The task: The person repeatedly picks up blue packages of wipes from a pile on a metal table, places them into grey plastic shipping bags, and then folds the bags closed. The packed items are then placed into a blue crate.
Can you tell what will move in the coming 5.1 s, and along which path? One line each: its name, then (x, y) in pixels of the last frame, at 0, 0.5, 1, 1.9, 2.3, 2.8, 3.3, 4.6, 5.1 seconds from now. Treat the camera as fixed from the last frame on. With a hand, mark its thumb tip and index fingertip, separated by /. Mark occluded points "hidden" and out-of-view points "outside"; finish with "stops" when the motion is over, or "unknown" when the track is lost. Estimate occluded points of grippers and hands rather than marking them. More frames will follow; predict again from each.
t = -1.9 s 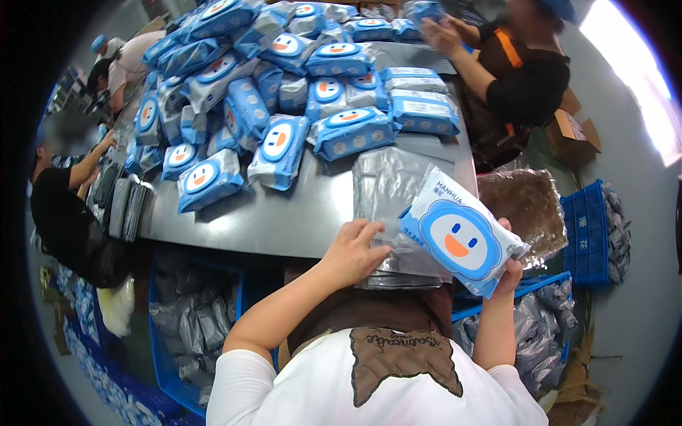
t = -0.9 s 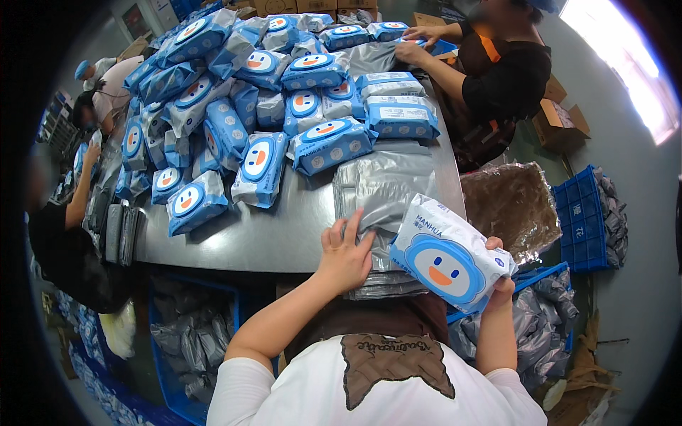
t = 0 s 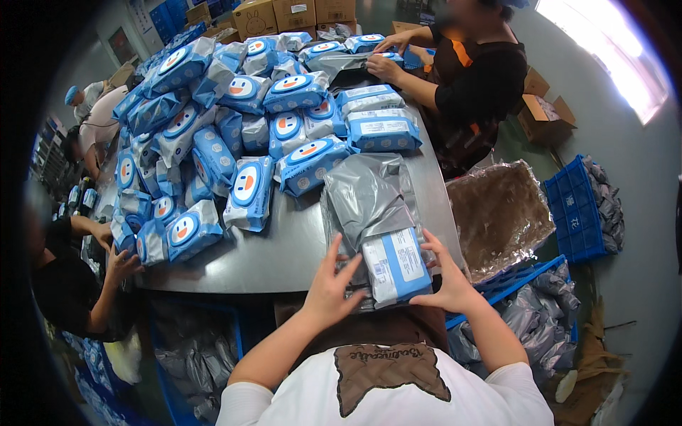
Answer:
grey shipping bag: (371, 202) (376, 211) (378, 217) (380, 233) (373, 215) (375, 216) (352, 210) hidden hidden
blue wipes pack: (312, 164) (312, 164) (312, 164) (312, 164) (312, 164) (312, 164) (312, 164) (398, 216) (455, 227)
blue wipes pack: hidden (165, 269) (165, 269) (165, 269) (165, 269) (165, 269) (165, 269) (184, 282) (166, 272)
left hand: (360, 297)/(356, 251) (365, 289)/(364, 271) (358, 290)/(341, 271) (338, 312)/(327, 304) (347, 279)/(355, 276) (345, 240)/(341, 248) (368, 249)/(322, 213) (197, 300)/(167, 303) (215, 273)/(203, 259)
right hand: (413, 303)/(422, 243) (409, 276)/(425, 271) (395, 274)/(403, 271) (506, 240)/(509, 234) (416, 269)/(413, 268) (410, 229)/(414, 232) (375, 238)/(378, 208) (403, 240)/(403, 186) (491, 235)/(463, 215)

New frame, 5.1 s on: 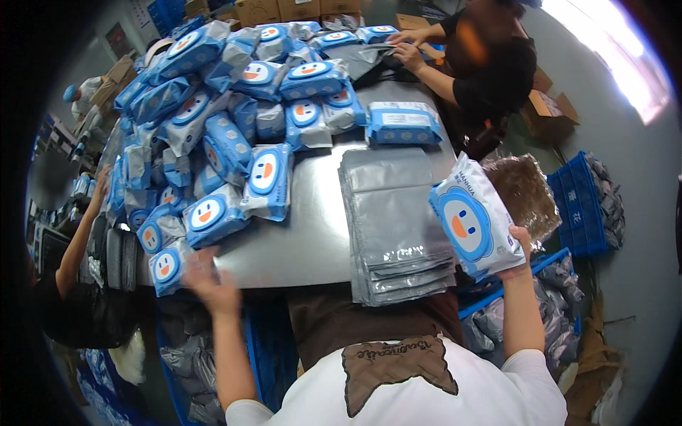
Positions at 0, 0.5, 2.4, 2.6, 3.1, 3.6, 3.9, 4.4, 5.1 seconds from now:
blue wipes pack: (475, 218) (442, 257) hidden hidden hidden hidden hidden hidden hidden
grey shipping bag: (394, 211) (388, 188) (403, 211) (411, 217) (396, 204) (393, 203) (405, 194) (190, 367) hidden
blue wipes pack: (170, 267) (170, 267) (170, 267) (170, 267) (170, 267) (170, 267) (170, 267) (170, 267) (201, 281)
left hand: (228, 269)/(215, 254) (387, 252)/(385, 213) (378, 292)/(370, 288) (368, 293)/(363, 283) (375, 267)/(378, 262) (363, 220)/(362, 217) (407, 216)/(365, 187) (194, 379)/(202, 372) (211, 307)/(179, 284)
right hand: (510, 226)/(482, 206) (479, 279)/(449, 236) (451, 283)/(451, 274) (514, 224)/(516, 216) (444, 257)/(445, 256) (441, 215)/(444, 208) (412, 222)/(426, 186) (387, 242)/(383, 202) (389, 253)/(378, 211)

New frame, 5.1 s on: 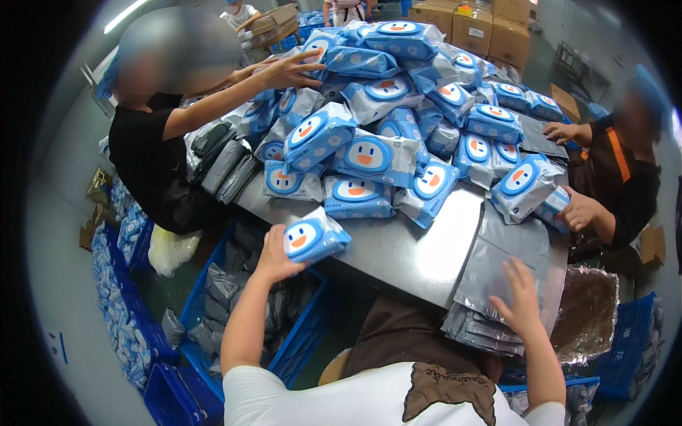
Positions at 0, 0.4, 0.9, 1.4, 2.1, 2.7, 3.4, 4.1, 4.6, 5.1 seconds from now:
blue wipes pack: (314, 237) (346, 278) (515, 298) (569, 304) (532, 325) (513, 318) (504, 335) hidden hidden hidden
grey shipping bag: (503, 261) (503, 261) (503, 261) (506, 262) (522, 243) (511, 253) (520, 275) (516, 273) (513, 286) (519, 270)
left hand: (302, 263)/(286, 226) (322, 299)/(324, 258) (329, 157)/(300, 130) (477, 306)/(492, 291) (494, 303)/(520, 266) (477, 336)/(500, 297) (466, 334)/(476, 317) (457, 337)/(451, 327) (443, 329)/(445, 316) (469, 310)/(473, 306)
right hand: (490, 303)/(502, 265) (404, 327)/(382, 288) (549, 326)/(525, 293) (579, 347)/(565, 315) (552, 357)/(548, 328) (505, 349)/(539, 312) (506, 342)/(516, 349) (472, 337)/(477, 325) (577, 334)/(579, 329) (523, 324)/(525, 322)

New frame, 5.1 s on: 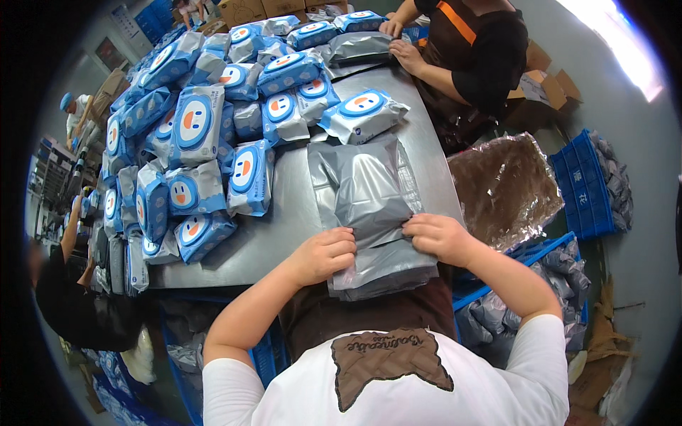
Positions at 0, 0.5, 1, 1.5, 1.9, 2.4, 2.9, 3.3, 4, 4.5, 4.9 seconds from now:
grey shipping bag: (371, 197) (373, 197) (251, 270) (201, 360) hidden hidden hidden hidden hidden hidden hidden
blue wipes pack: (363, 115) (363, 115) (363, 115) (375, 113) (431, 115) (429, 234) (390, 265) (386, 245) hidden hidden hidden
grey shipping bag: hidden hidden (368, 198) (368, 198) (366, 193) (359, 168) (360, 180) (354, 184) (370, 191) (369, 200) (368, 211)
left hand: (347, 264)/(346, 259) (337, 223)/(329, 214) (245, 309)/(254, 288) (222, 371)/(228, 375) (343, 265)/(346, 254) (350, 246)/(344, 225) (360, 261)/(350, 211) (361, 280)/(348, 240) (361, 275)/(354, 264) (347, 291)/(337, 290) (320, 280)/(316, 268)
right hand: (417, 245)/(418, 242) (413, 212)/(423, 194) (327, 257)/(307, 211) (355, 126)/(363, 90) (459, 112)/(447, 86) (495, 272)/(453, 203) (415, 309)/(385, 282) (407, 262)/(409, 223) (370, 264)/(375, 252) (366, 297)/(371, 287) (500, 215)/(504, 196)

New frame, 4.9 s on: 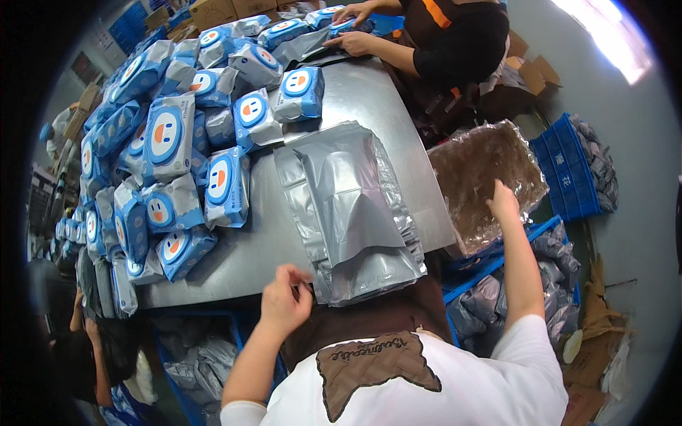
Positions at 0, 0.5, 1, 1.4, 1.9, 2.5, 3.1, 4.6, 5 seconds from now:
grey shipping bag: (350, 213) (344, 194) (349, 187) (280, 260) hidden hidden hidden hidden hidden
blue wipes pack: (170, 206) (170, 206) (170, 206) (170, 206) (168, 205) (396, 174) (383, 238) hidden hidden
grey shipping bag: hidden hidden hidden (322, 188) (322, 188) (314, 180) (335, 179) (338, 212) (347, 215)
left hand: (306, 287)/(300, 276) (323, 260)/(321, 256) (317, 205)/(306, 193) (262, 289)/(260, 252) (210, 338)/(213, 339) (330, 240)/(322, 224) (354, 259)/(350, 213) (338, 303)/(326, 301) (320, 310)/(306, 303)
right hand: (485, 205)/(488, 185) (399, 229)/(400, 229) (391, 190)/(398, 167) (308, 302)/(284, 233) (198, 222)/(162, 202) (447, 188)/(414, 181) (379, 272)/(384, 228) (350, 304)/(352, 293) (488, 208)/(492, 206)

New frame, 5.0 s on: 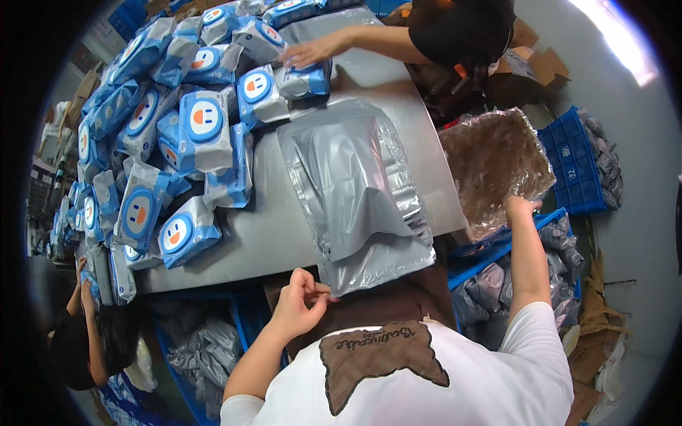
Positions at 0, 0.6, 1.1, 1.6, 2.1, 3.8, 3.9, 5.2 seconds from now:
grey shipping bag: (352, 197) (348, 182) (346, 180) (175, 337) hidden hidden hidden hidden
blue wipes pack: (205, 131) (205, 131) (205, 131) (205, 131) (238, 127) hidden hidden hidden
grey shipping bag: hidden hidden hidden (317, 169) (314, 204) (332, 147) (337, 148) (338, 158)
left hand: (323, 295)/(309, 288) (323, 240)/(316, 243) (314, 189)/(302, 181) (183, 363)/(189, 331) (310, 256)/(310, 248) (351, 228)/(328, 196) (349, 228)/(325, 197) (316, 229)/(292, 201)
right hand: (493, 192)/(497, 191) (399, 208)/(405, 212) (375, 185)/(391, 151) (255, 217)/(228, 172) (254, 124)/(259, 90) (375, 198)/(376, 183) (376, 202)/(381, 192) (477, 175)/(481, 170)

